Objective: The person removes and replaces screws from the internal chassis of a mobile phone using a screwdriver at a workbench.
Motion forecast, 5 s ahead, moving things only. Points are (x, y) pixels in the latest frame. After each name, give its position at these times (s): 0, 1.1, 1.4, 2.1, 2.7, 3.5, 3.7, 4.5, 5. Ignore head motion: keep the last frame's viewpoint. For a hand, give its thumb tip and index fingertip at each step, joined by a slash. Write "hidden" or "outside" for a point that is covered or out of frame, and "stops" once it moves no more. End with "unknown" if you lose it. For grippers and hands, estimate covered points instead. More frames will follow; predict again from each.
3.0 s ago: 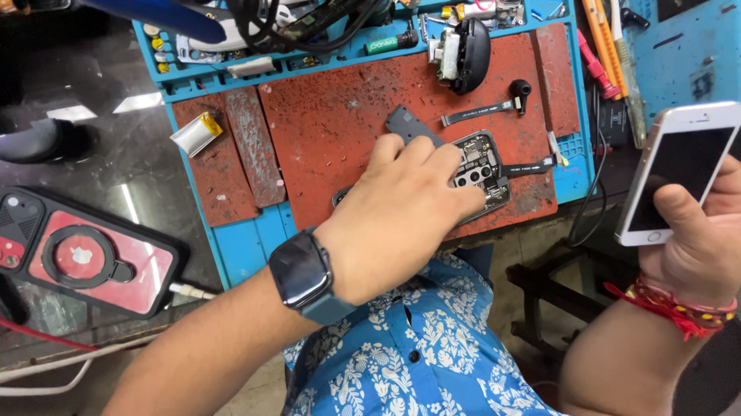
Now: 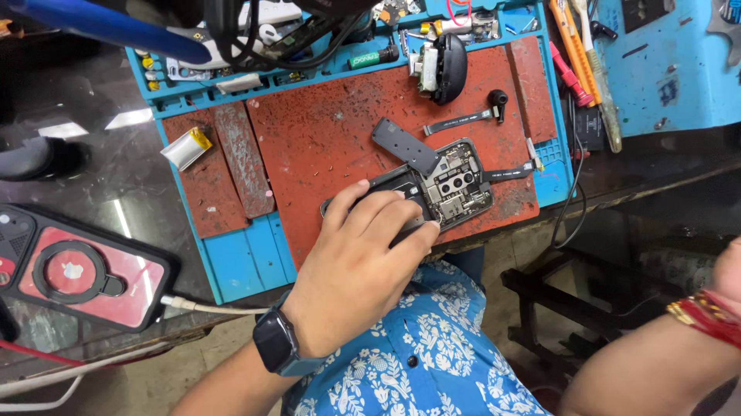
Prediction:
red precision screwdriver: (568, 74) (665, 80) (575, 193) (497, 217) (497, 223) (491, 226) (511, 230) (419, 247) (417, 246)
left hand: (414, 254)/(433, 228) (406, 259)/(423, 232) (408, 261)/(433, 232) (409, 261)/(432, 231) (409, 261)/(431, 230) (409, 261)/(430, 230) (408, 264)/(431, 233) (408, 262)/(421, 239) (407, 260)/(421, 238)

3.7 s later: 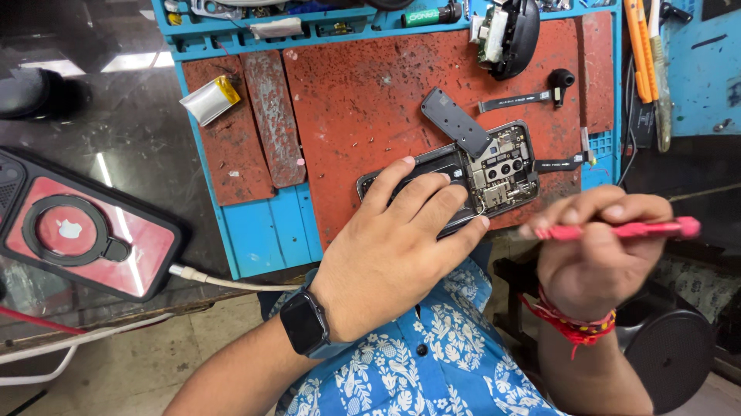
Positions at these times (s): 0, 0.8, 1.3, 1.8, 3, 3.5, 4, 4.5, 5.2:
red precision screwdriver: (611, 231) (497, 240) (491, 237) (485, 231) (494, 247) (492, 243) (486, 230) (476, 223) (598, 218)
left hand: (450, 251)/(480, 220) (451, 250)/(467, 226) (450, 247)/(467, 224) (450, 244)/(463, 225) (449, 243)/(463, 214) (446, 241)/(458, 214) (447, 239)/(454, 218) (458, 242)/(450, 218) (449, 239)/(467, 212)
right hand: (592, 225)/(619, 213) (491, 219)/(488, 200) (492, 225)/(487, 206) (484, 231)/(484, 206) (487, 240)/(486, 214) (484, 240)/(485, 214) (484, 241)/(482, 216) (489, 236)/(483, 212) (563, 224)/(587, 221)

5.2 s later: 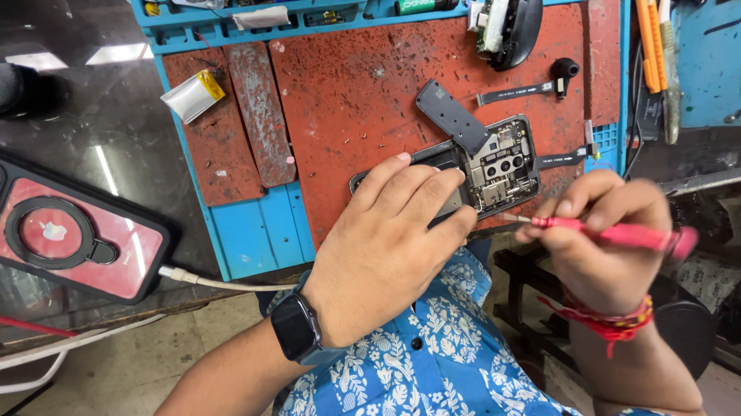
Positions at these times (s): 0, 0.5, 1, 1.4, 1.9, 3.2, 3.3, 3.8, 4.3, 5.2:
red precision screwdriver: (604, 232) (555, 268) (550, 268) (555, 263) (552, 263) (469, 287) (474, 290) (564, 226) (491, 143) (523, 358)
opened phone chassis: (446, 176) (447, 173) (446, 173) (447, 175) (446, 177) (430, 194) (432, 197) (433, 201) (446, 208) (434, 218)
black plastic cover plate: (452, 117) (452, 117) (452, 117) (452, 117) (452, 117) (452, 117) (452, 117) (452, 117) (442, 114) (454, 287)
left hand: (448, 243)/(466, 214) (452, 242)/(467, 212) (450, 242)/(465, 213) (451, 244)/(465, 215) (455, 243)/(463, 215) (388, 268)/(375, 226) (389, 269)/(375, 227) (390, 270)/(376, 228) (391, 273)/(376, 230) (418, 336)/(423, 332)
right hand: (567, 227)/(592, 224) (506, 245)/(541, 254) (503, 247)/(537, 256) (511, 243)/(548, 253) (506, 235)/(543, 249) (427, 251)/(422, 238) (428, 255)/(428, 239) (526, 150)/(517, 131) (446, 146)/(454, 105) (465, 310)/(465, 306)

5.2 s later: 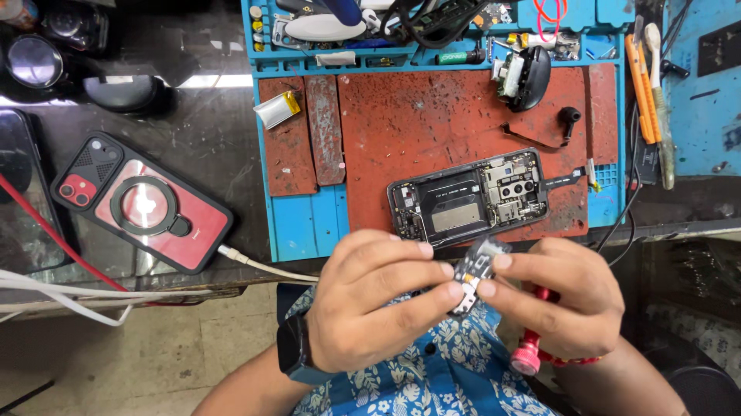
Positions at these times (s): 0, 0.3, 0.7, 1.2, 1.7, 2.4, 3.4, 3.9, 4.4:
red precision screwdriver: (534, 332) (492, 383) (468, 339) (446, 282) (449, 278) (461, 273) (451, 273) (445, 278) (506, 222)
opened phone chassis: (467, 199) (467, 199) (467, 199) (472, 191) (469, 189) (463, 189) (452, 187) (455, 188) (449, 186)
black plastic cover plate: (475, 276) (439, 319) (422, 262) (417, 219) (416, 218) (421, 220) (408, 219) (409, 218) (394, 215)
left hand: (445, 306)/(453, 291) (424, 324)/(423, 292) (405, 265)/(397, 226) (398, 231)/(398, 204) (395, 231)/(398, 203) (397, 230)/(399, 197) (389, 230)/(397, 196) (385, 231)/(395, 194) (387, 221)/(387, 169)
right hand: (484, 296)/(486, 284) (460, 347)/(449, 338) (448, 296)/(438, 278) (429, 258)/(428, 227) (428, 264)/(423, 226) (429, 261)/(426, 223) (433, 251)/(411, 226) (440, 256)/(414, 229) (463, 196)/(456, 179)

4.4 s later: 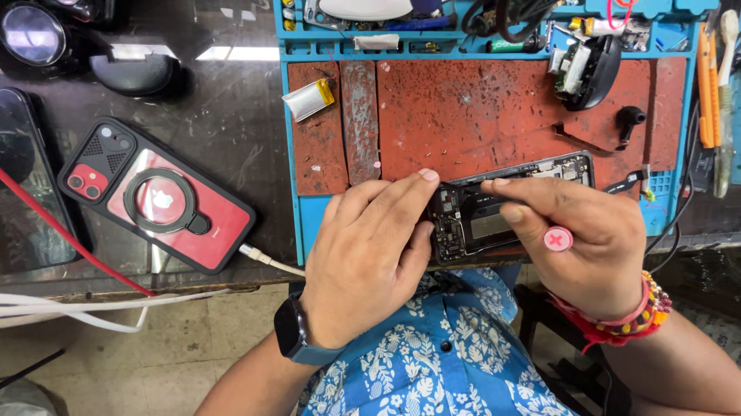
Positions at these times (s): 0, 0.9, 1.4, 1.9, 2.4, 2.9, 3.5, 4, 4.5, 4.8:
red precision screwdriver: (558, 238) (483, 282) (480, 283) (486, 295) (554, 322) (467, 312) (449, 317) (460, 318) (469, 311) (468, 313)
black plastic cover plate: (426, 220) (443, 220) (437, 221) (445, 221) (444, 226) (439, 222) (445, 224) (438, 220) (444, 221) (444, 221)
left hand: (422, 229)/(429, 174) (416, 238)/(430, 201) (420, 242)/(430, 203) (430, 249)/(440, 203) (445, 270)/(442, 213) (412, 267)/(440, 209) (431, 267)/(449, 213) (434, 266)/(453, 225) (414, 336)/(433, 292) (435, 321)/(455, 281)
right hand: (508, 205)/(502, 186) (465, 278)/(452, 236) (456, 278)/(448, 233) (466, 285)/(460, 245) (516, 280)/(520, 262) (458, 284)/(449, 250) (467, 277)/(455, 246) (449, 295)/(448, 250) (448, 286)/(451, 241) (445, 289)/(452, 239)

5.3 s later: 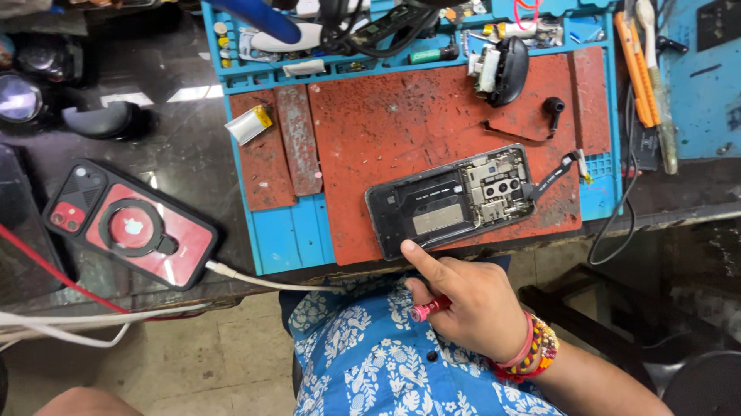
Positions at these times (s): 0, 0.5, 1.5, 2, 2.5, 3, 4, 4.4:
red precision screwdriver: (431, 307) (434, 306) (517, 212) (523, 206) (521, 203) (526, 202) (590, 193) (575, 209)
left hand: (379, 318)/(381, 278) (402, 309)/(406, 274) (485, 228)/(488, 163) (483, 228)/(478, 162) (484, 226)/(476, 160) (480, 223)/(478, 157) (480, 222)/(485, 157) (481, 223)/(484, 158)
right hand: (410, 289)/(404, 239) (410, 289)/(405, 238) (490, 212)/(510, 163) (495, 204)/(509, 158) (499, 201)/(503, 156) (498, 201)/(503, 156) (553, 170)/(577, 178) (527, 186)/(556, 197)

